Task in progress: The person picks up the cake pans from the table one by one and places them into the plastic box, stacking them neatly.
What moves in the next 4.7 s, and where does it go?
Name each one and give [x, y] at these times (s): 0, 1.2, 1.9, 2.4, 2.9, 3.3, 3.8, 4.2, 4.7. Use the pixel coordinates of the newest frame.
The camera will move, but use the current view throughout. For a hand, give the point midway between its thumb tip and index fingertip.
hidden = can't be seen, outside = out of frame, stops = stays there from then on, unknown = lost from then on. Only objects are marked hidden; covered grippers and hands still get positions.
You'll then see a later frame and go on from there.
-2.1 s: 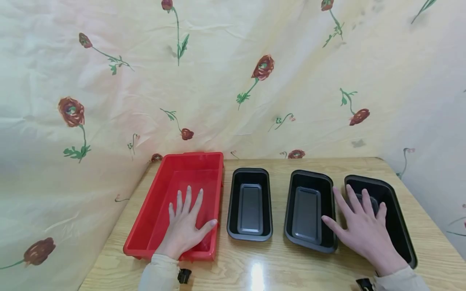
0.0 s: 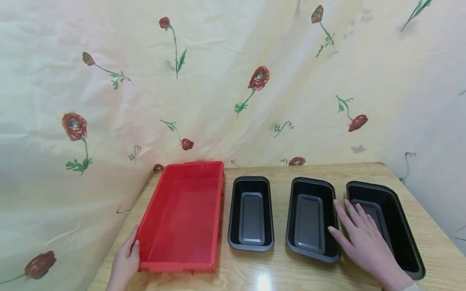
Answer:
right hand: [340, 214] [313, 210] [297, 211] [286, 215] [278, 220] [277, 225] [275, 230] stops

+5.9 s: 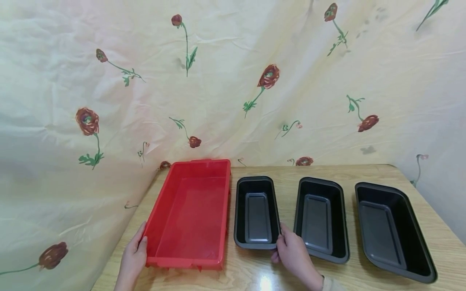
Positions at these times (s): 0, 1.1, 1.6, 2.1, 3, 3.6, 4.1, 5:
black loaf pan: [257, 213] [258, 212] [260, 205] [262, 200] [254, 196] [247, 191] [235, 191] [215, 194]
right hand: [288, 229] [290, 231] [292, 225] [295, 218] [288, 212] [279, 208] [268, 206] [244, 207]

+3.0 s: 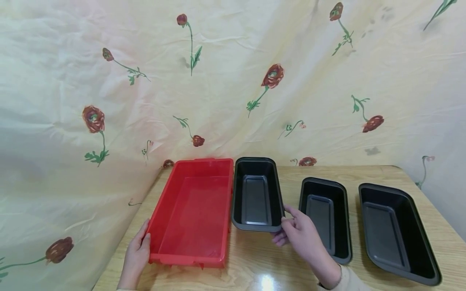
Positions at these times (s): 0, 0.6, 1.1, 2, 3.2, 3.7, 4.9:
black loaf pan: [257, 195] [250, 190] [239, 190] [218, 192] [201, 199] [199, 205] [197, 208]
right hand: [290, 212] [281, 208] [270, 205] [247, 206] [226, 209] [223, 212] [218, 221]

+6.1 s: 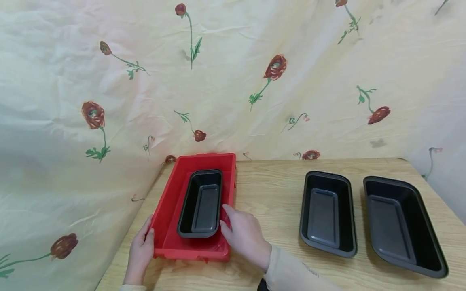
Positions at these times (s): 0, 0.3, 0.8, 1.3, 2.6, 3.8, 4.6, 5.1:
right hand: [228, 214] [241, 214] [261, 213] [284, 217] [340, 222] [362, 236] stops

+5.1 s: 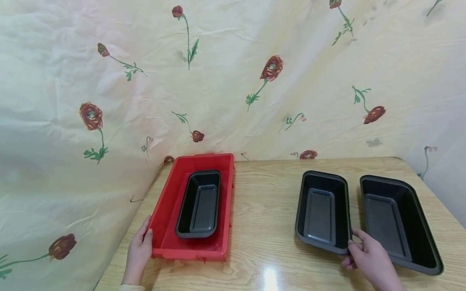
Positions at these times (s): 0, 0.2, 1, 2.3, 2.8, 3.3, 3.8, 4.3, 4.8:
black loaf pan: [323, 212] [323, 211] [321, 207] [295, 195] [283, 192] [275, 190] [265, 188] [255, 186] [244, 188]
right hand: [361, 236] [361, 235] [360, 231] [330, 215] [317, 210] [309, 207] [298, 203] [287, 201] [276, 201]

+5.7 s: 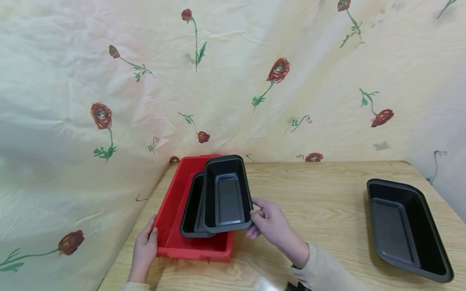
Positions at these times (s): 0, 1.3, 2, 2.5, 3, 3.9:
black loaf pan: [227, 193] [206, 199] [203, 202] stops
right hand: [256, 205] [233, 205] [227, 207] [226, 207] [227, 212] [240, 217]

